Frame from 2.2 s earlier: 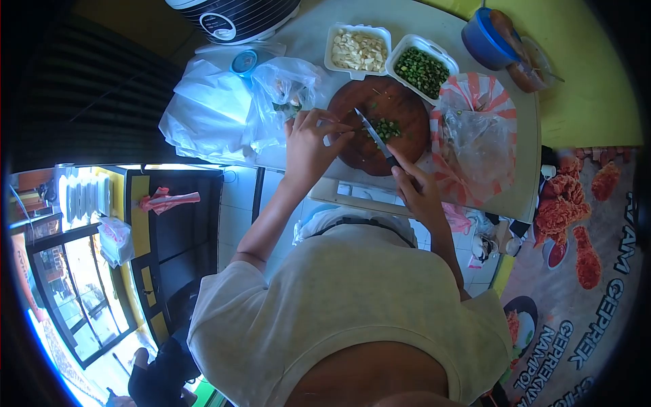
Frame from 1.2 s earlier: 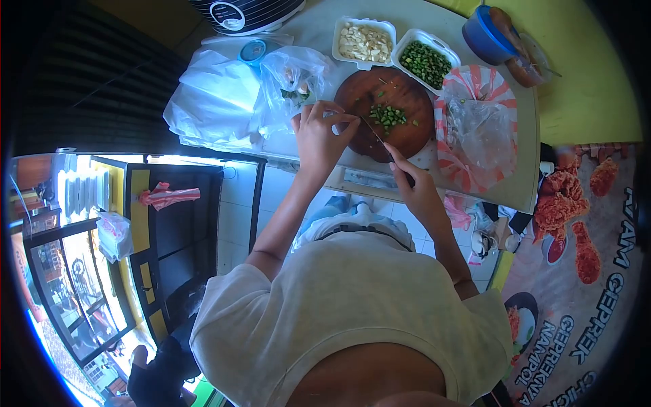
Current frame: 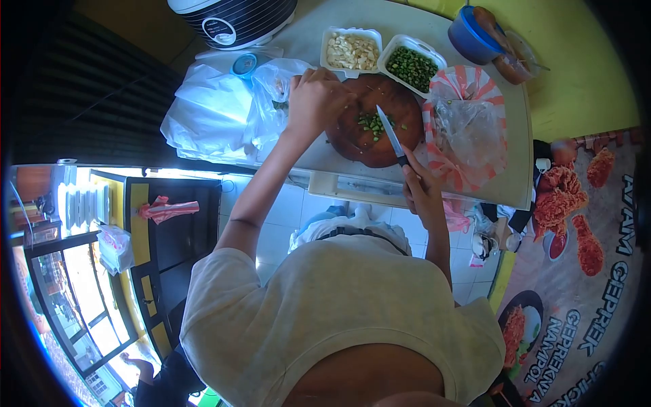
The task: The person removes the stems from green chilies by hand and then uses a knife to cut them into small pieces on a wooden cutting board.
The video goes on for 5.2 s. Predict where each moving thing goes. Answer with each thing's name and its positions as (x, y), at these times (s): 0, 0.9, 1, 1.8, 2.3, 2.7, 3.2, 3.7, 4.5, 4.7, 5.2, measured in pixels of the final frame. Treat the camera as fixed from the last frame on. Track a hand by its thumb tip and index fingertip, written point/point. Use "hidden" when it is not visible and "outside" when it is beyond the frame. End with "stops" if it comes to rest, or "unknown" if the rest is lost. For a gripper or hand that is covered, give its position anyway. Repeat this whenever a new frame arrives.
kitchen knife with black handle: (396, 144) (367, 155) (363, 156) (420, 142) (401, 139) (392, 135) (391, 128) (416, 82) (452, 80) (441, 89) (454, 86)
pile of chopped green chilies: (373, 123) (373, 123) (373, 123) (373, 123) (373, 123) (378, 117) (382, 112) (408, 70) (380, 112) stops
left hand: (351, 98)/(344, 91) (335, 135)/(333, 131) (323, 129)/(320, 125) (356, 134)/(355, 121) (377, 143)/(353, 106) (381, 132)/(374, 107) (381, 124)/(378, 107) (405, 77)/(402, 62) (407, 76)/(413, 62) (405, 86)/(409, 76) (410, 78)/(410, 75)
right hand: (406, 167)/(403, 146) (374, 174)/(370, 149) (373, 175)/(368, 153) (421, 162)/(424, 141) (404, 161)/(404, 139) (393, 153)/(393, 131) (393, 147)/(393, 125) (417, 103)/(417, 86) (447, 95)/(457, 77) (426, 120)/(447, 92) (444, 116)/(461, 84)

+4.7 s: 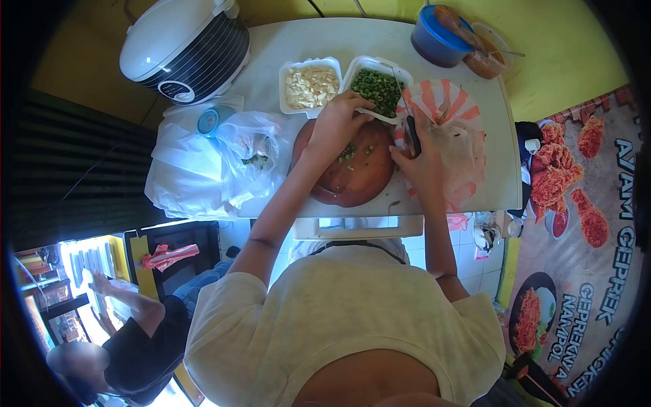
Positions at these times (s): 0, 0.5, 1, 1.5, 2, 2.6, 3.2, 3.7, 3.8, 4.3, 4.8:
kitchen knife with black handle: (408, 113) (422, 105) (441, 115) (440, 134) (387, 103) (393, 141) (367, 159) (358, 157) (358, 156) (377, 107) (407, 99)
pile of chopped green chilies: (348, 153) (348, 153) (348, 153) (348, 153) (348, 153) (348, 153) (348, 149) (349, 147) (351, 146) (368, 94) (350, 137)
left hand: (369, 118)/(372, 106) (374, 107)/(373, 103) (393, 131)/(383, 124) (388, 95)/(378, 93) (358, 105)/(358, 102) (335, 158)/(320, 131) (357, 168)/(334, 135) (350, 157)/(345, 142) (349, 156)/(344, 142) (360, 97)/(358, 88) (351, 100)/(350, 89)
right hand: (396, 149)/(415, 114) (416, 139)/(430, 102) (420, 145)/(441, 112) (424, 156)/(443, 128) (385, 116)/(389, 106) (399, 159)/(398, 136) (374, 179)/(374, 157) (365, 181)/(363, 157) (365, 180)/(363, 157) (380, 128)/(380, 104) (409, 116)/(409, 100)

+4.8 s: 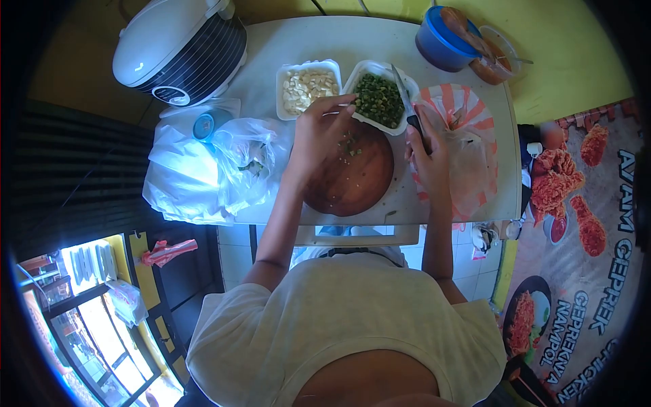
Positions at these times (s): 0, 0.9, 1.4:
kitchen knife with black handle: (409, 109) (448, 152) (397, 169)
left hand: (350, 109)/(350, 97) (403, 152)/(395, 150) (339, 131)/(336, 116)
right hand: (410, 128)/(411, 110) (445, 174)/(442, 157) (403, 186)/(404, 162)

